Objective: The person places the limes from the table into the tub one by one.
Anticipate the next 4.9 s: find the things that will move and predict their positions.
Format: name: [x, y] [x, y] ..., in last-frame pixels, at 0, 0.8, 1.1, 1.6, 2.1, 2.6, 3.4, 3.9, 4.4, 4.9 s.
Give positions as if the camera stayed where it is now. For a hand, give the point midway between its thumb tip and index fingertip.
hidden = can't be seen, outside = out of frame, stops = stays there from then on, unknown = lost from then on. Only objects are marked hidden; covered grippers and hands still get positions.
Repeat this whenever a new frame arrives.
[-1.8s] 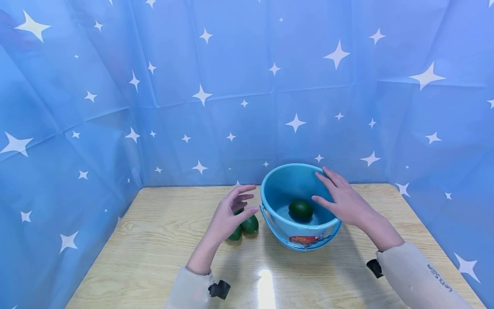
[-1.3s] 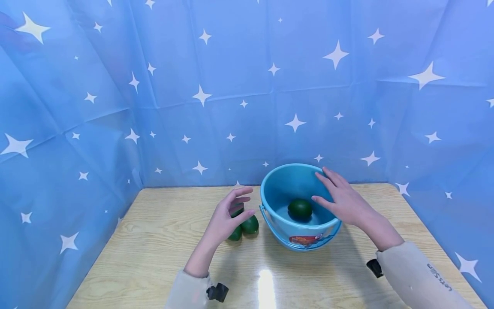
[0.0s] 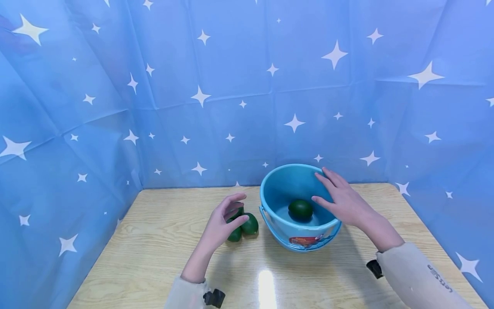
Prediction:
left hand: [252, 205] [247, 208] [246, 209] [244, 210] [242, 213] [240, 215] [238, 224] [238, 225] stops

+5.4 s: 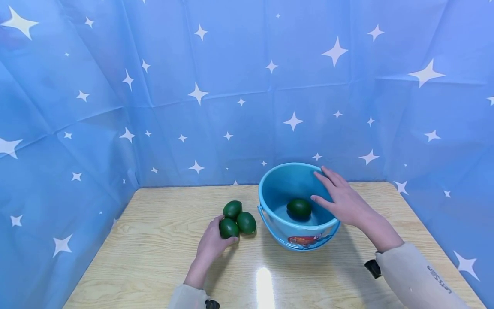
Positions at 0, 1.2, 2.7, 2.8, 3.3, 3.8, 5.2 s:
dark green lime: [228, 229] hidden [225, 227] [225, 227] [226, 224] [227, 223] [227, 219]

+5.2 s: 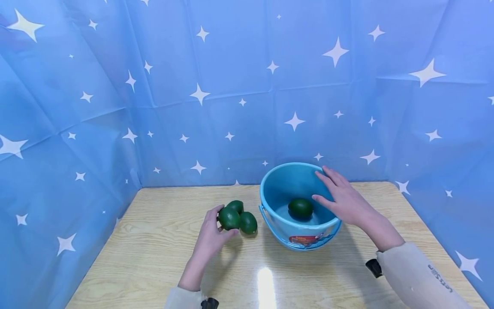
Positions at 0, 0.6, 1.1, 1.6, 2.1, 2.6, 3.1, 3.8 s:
dark green lime: [228, 218] [229, 217] [230, 217] [231, 215] [232, 213] [232, 211] [234, 209] [236, 203]
left hand: [236, 218] [237, 217] [237, 217] [238, 215] [239, 212] [239, 210] [241, 207] [243, 201]

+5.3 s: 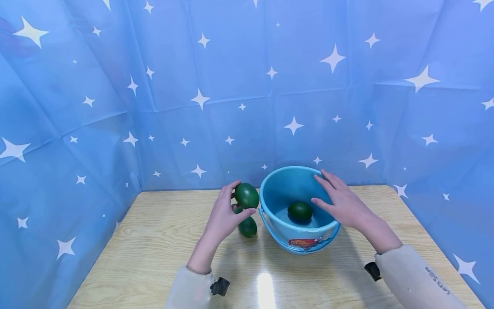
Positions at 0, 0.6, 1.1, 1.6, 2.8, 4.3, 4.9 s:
dark green lime: [247, 196] [253, 193] [258, 192] [263, 191] [273, 190] [285, 191] [288, 191]
left hand: [253, 194] [260, 192] [265, 190] [270, 189] [281, 188] [293, 189] [296, 189]

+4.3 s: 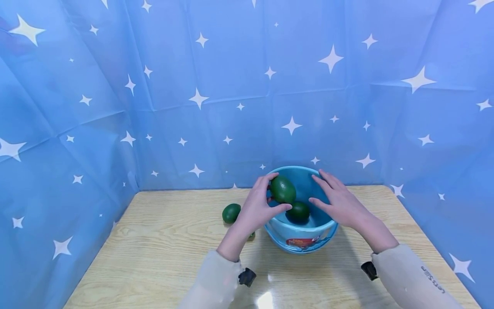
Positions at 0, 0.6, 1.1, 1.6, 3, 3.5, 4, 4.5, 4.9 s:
dark green lime: [283, 191] [286, 191] [287, 190] [291, 211] stops
left hand: [291, 188] [294, 188] [295, 188] [291, 184] [271, 187] [264, 189] [260, 191] [255, 195] [254, 198]

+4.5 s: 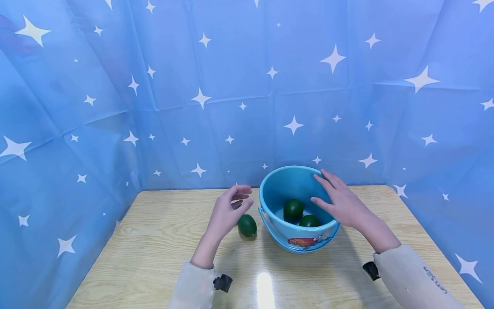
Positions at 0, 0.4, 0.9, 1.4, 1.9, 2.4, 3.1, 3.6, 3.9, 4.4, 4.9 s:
left hand: [258, 194] [256, 198] [254, 202] [253, 206] [253, 210] [253, 214] [253, 216] [253, 217] [254, 218] [255, 220] [256, 222]

